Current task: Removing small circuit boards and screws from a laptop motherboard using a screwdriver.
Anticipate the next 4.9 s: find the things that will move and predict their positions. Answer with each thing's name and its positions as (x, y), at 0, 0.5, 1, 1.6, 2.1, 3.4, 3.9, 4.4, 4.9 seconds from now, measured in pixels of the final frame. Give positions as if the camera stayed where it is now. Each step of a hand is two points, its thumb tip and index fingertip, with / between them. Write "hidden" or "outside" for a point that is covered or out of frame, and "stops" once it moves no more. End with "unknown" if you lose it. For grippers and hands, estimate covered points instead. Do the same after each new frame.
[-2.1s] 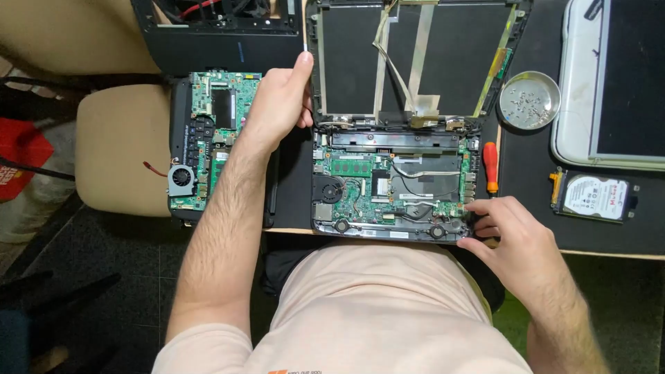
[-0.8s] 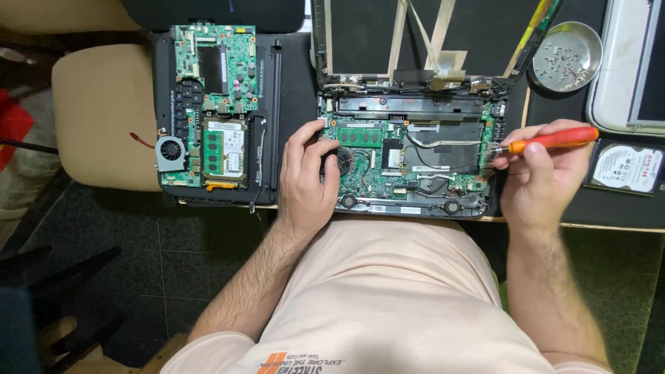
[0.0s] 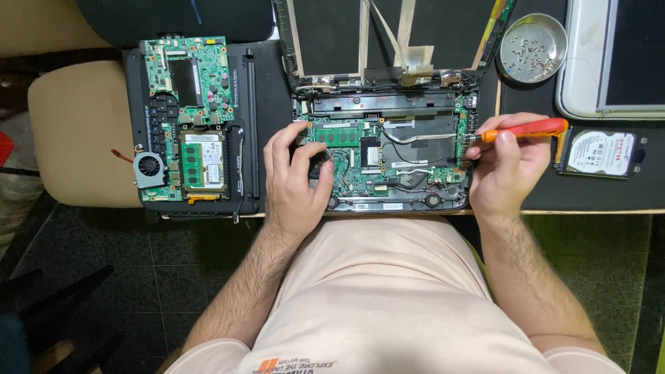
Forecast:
red and orange screwdriver: (519, 131) (444, 181) (445, 178) (433, 175) (437, 177) (473, 180) (472, 182) (483, 183) (479, 192)
left hand: (325, 161)/(323, 149) (383, 196)/(383, 183) (392, 216)/(386, 180) (389, 213)/(382, 180) (388, 212)/(383, 180) (407, 165)/(398, 171) stops
right hand: (502, 129)/(505, 127) (410, 181)/(419, 179) (411, 176)/(423, 178) (404, 170)/(420, 172) (407, 173)/(421, 174) (437, 170)/(457, 177) (439, 170)/(456, 178) (444, 172)/(465, 179) (441, 181)/(463, 188)

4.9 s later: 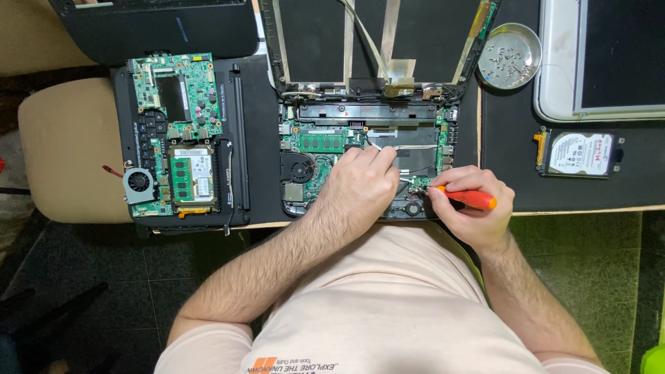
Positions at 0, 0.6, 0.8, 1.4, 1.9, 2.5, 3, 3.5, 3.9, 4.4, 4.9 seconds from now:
red and orange screwdriver: (465, 196) (458, 196) (470, 194) (471, 190) (474, 189) (460, 203) (465, 193) (540, 85) (527, 59) (532, 61) (521, 66)
left hand: (392, 172)/(385, 178) (391, 171)/(386, 177) (391, 170)/(386, 177) (388, 174)/(381, 175) (397, 173)/(388, 177) (415, 181)/(405, 185) (418, 181)/(415, 179) (351, 188)/(346, 183) (339, 190)/(329, 189) stops
right hand: (428, 187)/(450, 193) (425, 187)/(442, 193) (433, 184)/(454, 190) (433, 183)/(454, 187) (435, 182)/(457, 186) (421, 188)/(420, 175) (432, 174)/(430, 174) (531, 61)/(535, 61) (518, 39)/(524, 38) (540, 53)/(528, 34) (522, 70)/(515, 44)

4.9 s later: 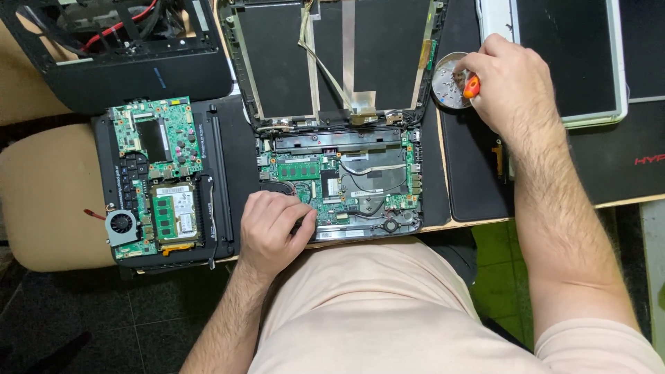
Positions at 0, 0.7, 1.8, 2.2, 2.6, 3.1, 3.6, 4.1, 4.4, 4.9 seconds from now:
red and orange screwdriver: (471, 86) (471, 87) (451, 195) (447, 192) (449, 182) (449, 168) (461, 172) (457, 172) (461, 171) (456, 170)
left hand: (314, 208)/(307, 212) (314, 207)/(307, 212) (283, 206)/(270, 193) (286, 228)/(279, 182) (290, 224)/(282, 182) (317, 207)/(310, 202) (316, 205)/(311, 201) (293, 200)/(299, 191) (267, 202)/(264, 185) (271, 202)/(271, 195)
right hand: (473, 90)/(463, 67) (473, 89)/(461, 67) (468, 179)/(437, 187) (450, 170)/(437, 175) (424, 182)/(448, 161) (431, 173)/(454, 149) (442, 174)/(457, 161) (433, 172)/(454, 165) (438, 169)/(459, 164) (430, 169)/(448, 162)

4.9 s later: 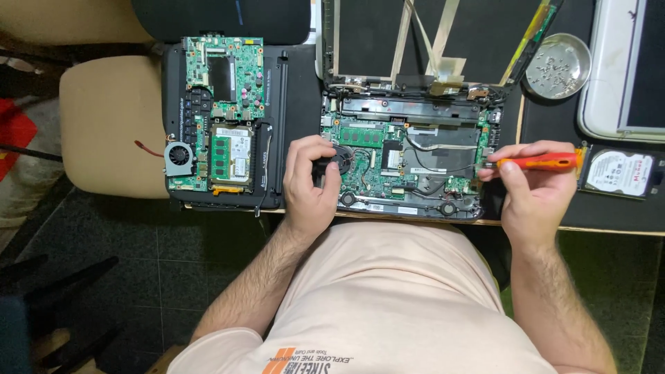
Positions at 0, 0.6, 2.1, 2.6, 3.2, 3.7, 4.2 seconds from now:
red and orange screwdriver: (534, 163) (434, 104) (412, 113) (413, 111) (466, 113) (453, 191) (444, 194)
left hand: (329, 161)/(332, 153) (361, 166)/(353, 152) (365, 169)/(357, 155) (364, 168)/(357, 154) (363, 168)/(355, 153) (370, 177)/(364, 170) (392, 186)/(388, 187)
right hand: (503, 158)/(528, 153) (409, 111)/(426, 88) (390, 120)/(397, 115) (395, 119)/(398, 116) (435, 124)/(441, 118) (416, 191)/(437, 187) (412, 192)/(428, 191)

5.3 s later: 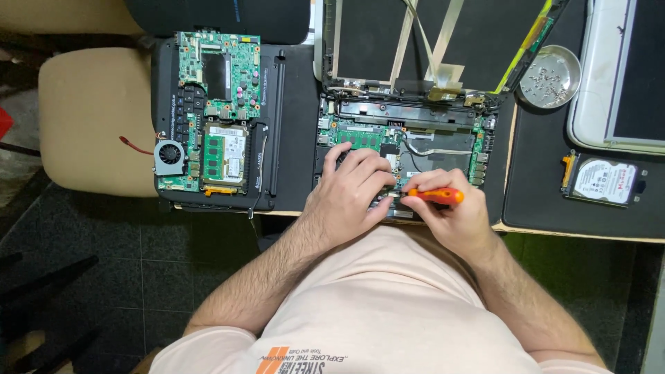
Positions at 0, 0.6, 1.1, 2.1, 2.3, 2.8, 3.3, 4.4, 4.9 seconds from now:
red and orange screwdriver: (434, 195) (426, 197) (448, 199) (510, 190) (516, 190) (518, 195) (508, 215) (492, 230) (494, 232)
left hand: (389, 196)/(390, 183) (387, 197)/(388, 182) (388, 196)/(390, 182) (429, 191)/(423, 185) (434, 180)/(422, 186) (437, 182)/(424, 184) (443, 185)/(438, 187) (461, 185)/(448, 185) (465, 181)/(457, 182)
right hand: (404, 194)/(422, 190) (399, 197)/(413, 190) (413, 198)/(432, 193) (475, 184)/(497, 183) (483, 184)/(503, 181) (481, 189)/(502, 185) (469, 202)/(495, 205) (463, 210)/(479, 222) (465, 210)/(479, 223)

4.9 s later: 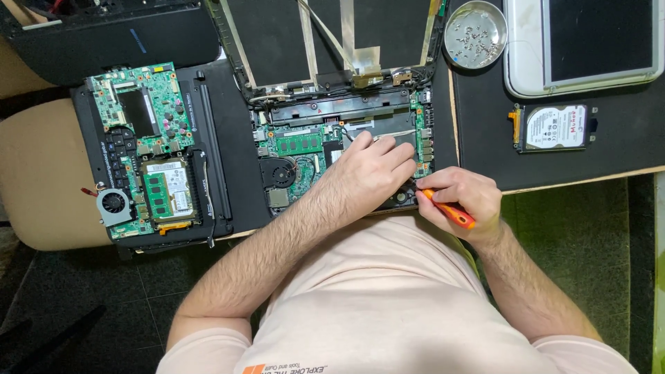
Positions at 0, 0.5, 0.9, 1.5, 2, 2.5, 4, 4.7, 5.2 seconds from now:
red and orange screwdriver: (447, 209) (445, 210) (443, 212) (444, 213) (443, 212) (466, 204) (446, 219) stops
left hand: (409, 163)/(403, 166) (410, 162)/(404, 166) (410, 161)/(404, 165) (410, 163)/(403, 165) (410, 163)/(406, 163) (402, 167)/(400, 170) (408, 166)/(409, 175) (415, 171)/(415, 177) (418, 175)/(417, 176)
right hand: (416, 193)/(431, 203) (415, 193)/(429, 202) (412, 193)/(427, 204) (412, 194)/(427, 206) (412, 194)/(427, 204) (429, 188)/(450, 197) (417, 195)/(431, 209) stops

